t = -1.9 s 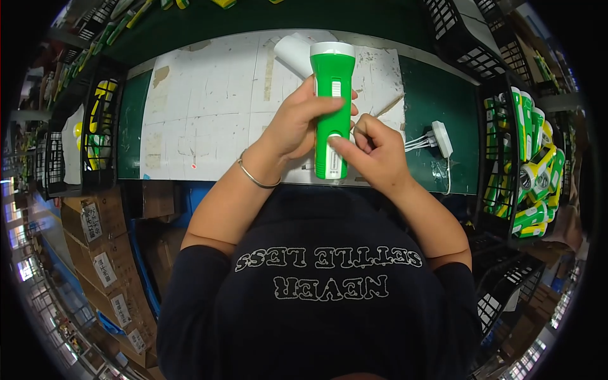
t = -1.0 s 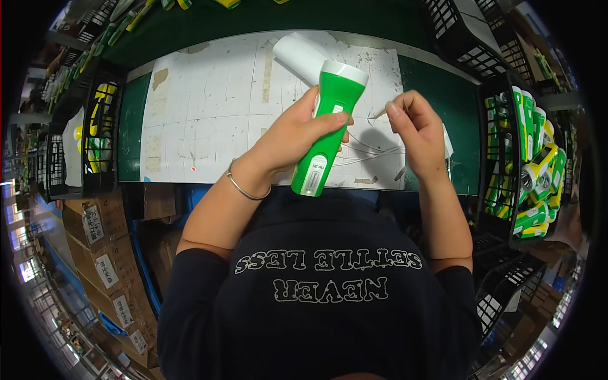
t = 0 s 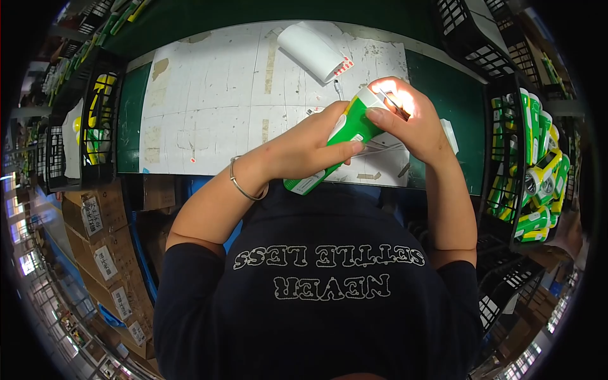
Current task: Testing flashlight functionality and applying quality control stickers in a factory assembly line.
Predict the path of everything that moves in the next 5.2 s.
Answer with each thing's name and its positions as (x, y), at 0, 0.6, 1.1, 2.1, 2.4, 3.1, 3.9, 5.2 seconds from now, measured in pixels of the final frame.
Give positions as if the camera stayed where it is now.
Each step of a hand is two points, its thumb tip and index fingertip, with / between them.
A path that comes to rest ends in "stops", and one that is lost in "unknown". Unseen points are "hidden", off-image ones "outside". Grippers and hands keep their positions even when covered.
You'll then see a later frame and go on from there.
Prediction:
green and yellow flashlight: (340, 139) (340, 131) (320, 133) (303, 106) (314, 104) (330, 104) (283, 89) (568, 171)
thin metal pick tool: (390, 101) (401, 112) hidden hidden hidden (372, 102) (364, 115) hidden
white charging cable: (338, 91) (338, 91) (338, 91) (342, 100) (360, 102) (358, 105) (356, 112) hidden
left hand: (358, 146)/(362, 120) (342, 157)/(350, 112) (292, 170)/(304, 132) (283, 143)/(303, 81) (299, 139)/(315, 81) (330, 140)/(318, 77) (270, 74)/(294, 71) (317, 93)/(333, 78)
right hand: (366, 113)/(370, 104) (377, 136)/(375, 95) (363, 152)/(354, 94) (341, 106)/(346, 100) (364, 107)/(366, 106) (362, 107)/(364, 115) (353, 121)/(361, 118) (561, 175)/(560, 192)

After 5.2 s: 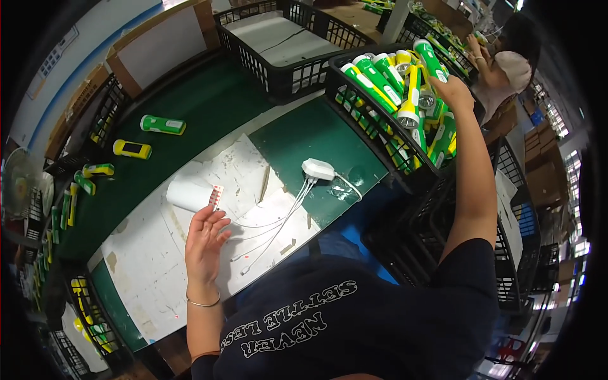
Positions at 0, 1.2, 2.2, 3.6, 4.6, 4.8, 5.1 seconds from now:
green and yellow flashlight: (432, 63) (435, 57) (422, 51) hidden hidden hidden hidden
green and yellow flashlight: (163, 124) (163, 124) (163, 124) (193, 132) (228, 216) (228, 213) (233, 210)
thin metal pick tool: hidden hidden hidden hidden (276, 216) (264, 210) hidden
left hand: (204, 229)/(210, 208) (200, 189)/(205, 181) (213, 196)/(219, 185) (174, 185)/(188, 171) (207, 201)/(225, 198) (206, 200)/(229, 196) (211, 201)/(225, 191)
right hand: (428, 75)/(444, 83) (431, 67)/(447, 69) (458, 92)/(470, 86) (210, 146)/(216, 122) (273, 224)/(273, 215) (269, 217)/(271, 215) (255, 227)/(259, 221)

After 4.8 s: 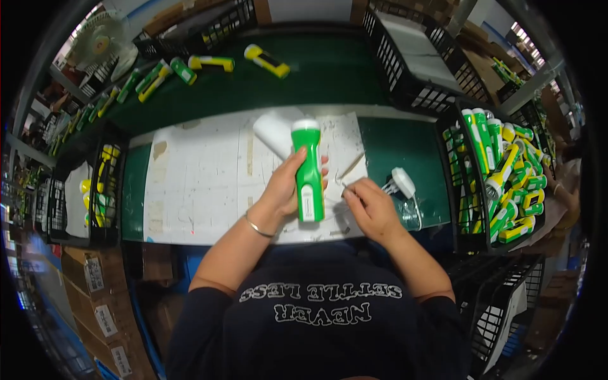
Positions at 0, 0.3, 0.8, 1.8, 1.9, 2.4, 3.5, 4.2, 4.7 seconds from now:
green and yellow flashlight: (308, 171) (312, 174) (300, 177) (297, 180) (296, 182) (297, 187) (272, 177) (293, 171) (293, 169)
thin metal pick tool: (348, 188) hidden hidden hidden hidden hidden hidden (331, 162) (330, 165)
white charging cable: hidden hidden hidden hidden hidden (298, 167) (309, 171) (317, 175) (315, 174)
left hand: (299, 147)/(320, 156) (308, 151)/(321, 150) (289, 149)/(314, 150) (305, 172)/(308, 154) (308, 176)/(306, 156) (263, 211)/(269, 187) (286, 191)/(275, 167) (303, 196)/(288, 158) (304, 189)/(288, 153)
right hand: (348, 197)/(349, 196) (331, 197)/(338, 195) (308, 220)/(327, 214) (315, 201)/(334, 208) (338, 179)/(355, 193) (347, 199)/(344, 156) (309, 174)/(310, 176) (319, 172)/(319, 177) (316, 172)/(318, 178)

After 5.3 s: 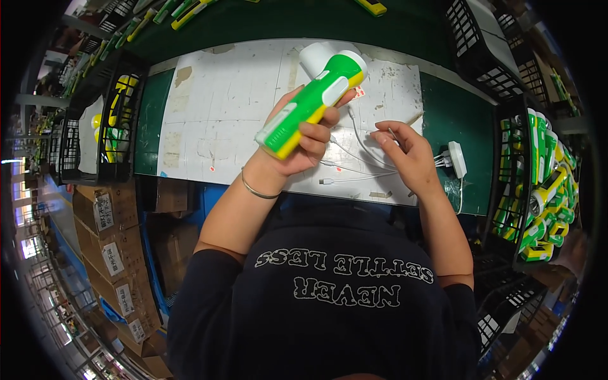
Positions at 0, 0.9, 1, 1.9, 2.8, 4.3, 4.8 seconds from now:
green and yellow flashlight: (310, 104) (429, 113) (535, 120) hidden hidden hidden hidden
green and yellow flashlight: (371, 7) (371, 7) (371, 7) (371, 7) (353, 118) (281, 106) (294, 110)
green and yellow flashlight with taped switch: hidden hidden hidden hidden hidden (571, 240) (544, 161)
left hand: (306, 87)/(355, 93) (356, 145)/(360, 109) (346, 140)/(354, 111) (347, 127)/(355, 110) (349, 81)/(370, 97) (292, 92)/(282, 82) (305, 89)/(291, 51)
right hand: (378, 139)/(376, 129) (423, 181)/(445, 163) (510, 163)/(516, 160) (412, 30)/(425, 24) (377, 154)/(360, 162) (561, 244)/(561, 254) (547, 241)/(566, 201)

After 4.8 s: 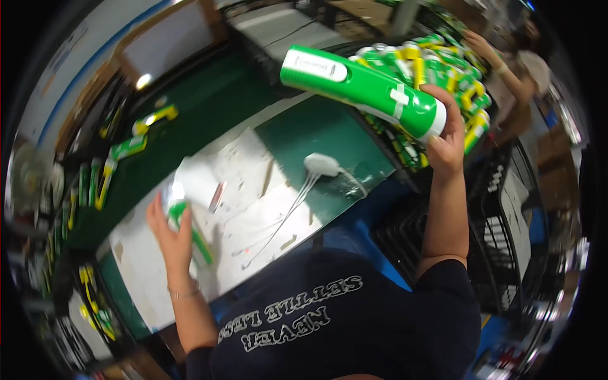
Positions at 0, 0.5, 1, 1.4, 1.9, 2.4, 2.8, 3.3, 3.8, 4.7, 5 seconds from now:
green and yellow flashlight with taped switch: (364, 92) (249, 181) (245, 188) (244, 194) (242, 184) (245, 185) (242, 212) (228, 207) (227, 209) (232, 213) (231, 215)
thin metal pick tool: hidden hidden (316, 134) (316, 136) (278, 115) (277, 119) (249, 152) (247, 192) (249, 192) (244, 185) (248, 190)
left hand: (185, 213)/(160, 194) (223, 221)/(194, 185) (224, 230)/(192, 209) (221, 232)/(192, 224) (211, 230)/(235, 214) (247, 244)/(235, 214) (238, 221)/(244, 198) (235, 225)/(208, 190) (235, 227)/(209, 194) (235, 228)/(224, 197) (231, 229)/(226, 200)
right hand: (430, 138)/(423, 86) (323, 168)/(289, 125) (311, 166)/(280, 121) (312, 173)/(277, 121) (263, 128)/(256, 118) (271, 129)/(254, 125) (241, 168)/(229, 162) (231, 214)/(223, 196) (233, 218)/(221, 196) (234, 190)/(235, 202) (233, 208)/(228, 200)

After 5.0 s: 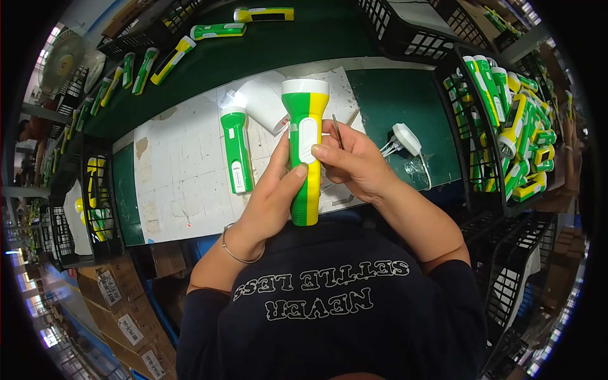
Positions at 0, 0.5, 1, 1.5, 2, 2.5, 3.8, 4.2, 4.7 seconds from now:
green and yellow flashlight with taped switch: (305, 151) (313, 155) (291, 156) (284, 146) (293, 148) (326, 158) (295, 196) (254, 187) (255, 178)
curled sheet of red stickers: (264, 102) (264, 102) (264, 102) (264, 102) (264, 102) (264, 102) (264, 102) (270, 96) (286, 77)
thin metal pick tool: (337, 132) hidden hidden hidden (363, 116) (394, 96) hidden (303, 75) hidden
left hand: (300, 167)/(300, 133) (316, 179)/(298, 130) (258, 146)/(313, 138) (260, 128)/(312, 127) (270, 128)/(320, 129) (299, 141)/(344, 148) (293, 168)/(312, 165) (243, 157)/(259, 147) (259, 163)/(260, 140)
right hand: (316, 145)/(305, 133) (321, 129)/(310, 138) (358, 113)/(329, 121) (350, 117)/(329, 123) (356, 117)/(336, 122) (387, 102)/(364, 103) (319, 123)/(308, 111) (281, 84)/(289, 81) (308, 85)/(308, 75)

